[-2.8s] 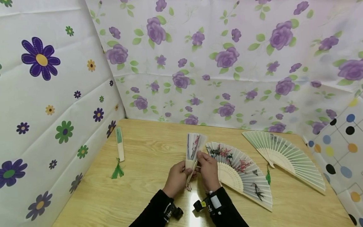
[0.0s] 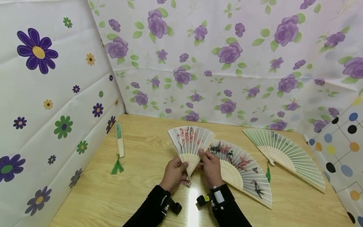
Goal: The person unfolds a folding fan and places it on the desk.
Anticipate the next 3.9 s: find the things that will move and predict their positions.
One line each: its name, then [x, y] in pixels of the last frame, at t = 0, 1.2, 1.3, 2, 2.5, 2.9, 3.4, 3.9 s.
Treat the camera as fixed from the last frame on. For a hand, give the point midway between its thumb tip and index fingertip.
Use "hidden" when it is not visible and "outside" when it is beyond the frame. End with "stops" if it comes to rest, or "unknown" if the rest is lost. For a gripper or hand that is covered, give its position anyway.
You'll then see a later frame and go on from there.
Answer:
white folding fan with red blossoms: [191, 146] [191, 144] [191, 144] [190, 141] [189, 140] stops
left hand: [187, 160] [186, 159] [185, 158] [183, 157] [181, 155] stops

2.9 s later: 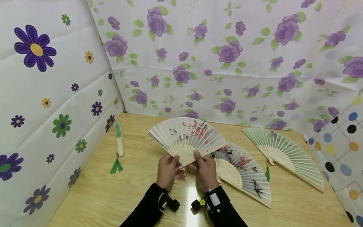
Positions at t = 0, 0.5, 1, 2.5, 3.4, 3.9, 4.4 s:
right hand: [192, 150] [193, 151] [193, 151] [196, 149] [197, 149] stops

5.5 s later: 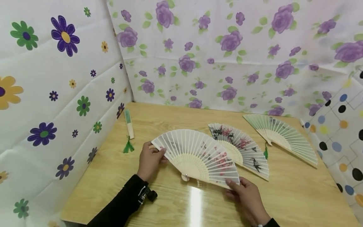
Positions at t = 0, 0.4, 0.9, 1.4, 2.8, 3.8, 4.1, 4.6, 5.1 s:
white folding fan with red blossoms: [195, 156] [197, 171] [203, 170] [202, 169] [192, 165] stops
green folding fan with green tassel: [129, 124] [129, 124] [129, 124] [129, 124] [172, 122] [190, 119] stops
left hand: [159, 145] [165, 155] [173, 154] [171, 153] [168, 132] [185, 134] stops
right hand: [224, 176] [224, 188] [229, 187] [231, 185] [167, 122] [189, 126] stops

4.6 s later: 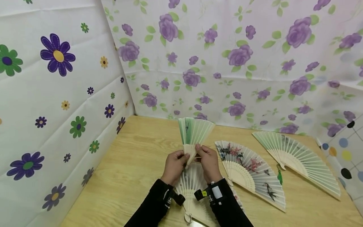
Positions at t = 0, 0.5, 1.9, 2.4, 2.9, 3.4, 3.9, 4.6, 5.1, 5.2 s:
green folding fan with green tassel: [194, 137] [193, 137] [191, 134] [189, 132] [187, 130] [187, 131] [188, 130] [186, 129] [183, 129] [184, 128]
left hand: [188, 154] [188, 156] [184, 153] [183, 152] [179, 150] [180, 151] [179, 148] stops

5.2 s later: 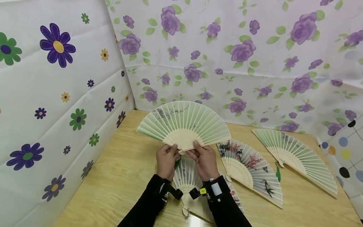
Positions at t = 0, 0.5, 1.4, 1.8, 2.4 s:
green folding fan with green tassel: [184, 124] [184, 123] [184, 123] [175, 121] [148, 128]
left hand: [177, 143] [176, 143] [175, 142] [167, 141] [143, 139]
right hand: [191, 140] [194, 139] [195, 138] [186, 136] [161, 129]

